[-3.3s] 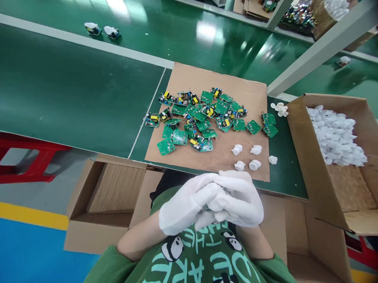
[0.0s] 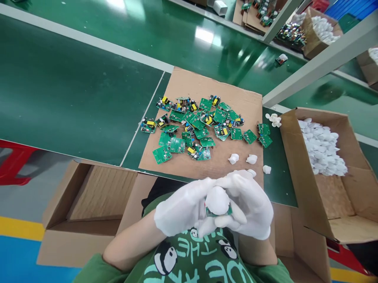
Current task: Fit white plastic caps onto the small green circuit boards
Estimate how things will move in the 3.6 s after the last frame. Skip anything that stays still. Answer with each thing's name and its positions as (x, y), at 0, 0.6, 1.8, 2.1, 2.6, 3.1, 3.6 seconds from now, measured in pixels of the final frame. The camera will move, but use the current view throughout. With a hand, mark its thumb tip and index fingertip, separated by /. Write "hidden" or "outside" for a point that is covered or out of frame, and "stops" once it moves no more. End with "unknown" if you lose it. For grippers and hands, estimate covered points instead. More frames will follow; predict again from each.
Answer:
green circuit board: (217, 210) hidden (255, 74) stops
white plastic cap: (217, 200) (208, 181) (258, 68) stops
green circuit board: (162, 155) (162, 155) (159, 155) (205, 179) (213, 188) (203, 192) (206, 203)
white plastic cap: (233, 159) (233, 159) (237, 157) (240, 175) (242, 184) (217, 194) (215, 200)
left hand: (220, 180)/(237, 216) (229, 200)/(237, 187) (162, 157)/(151, 139) (204, 184)/(207, 161) (209, 177)/(217, 165) (210, 170)/(214, 190) (209, 176)/(212, 207)
right hand: (207, 219)/(221, 172) (207, 194)/(203, 179) (236, 158)/(233, 149) (232, 176)/(235, 163) (233, 189)/(239, 188) (218, 199)/(218, 182) (215, 207)/(221, 195)

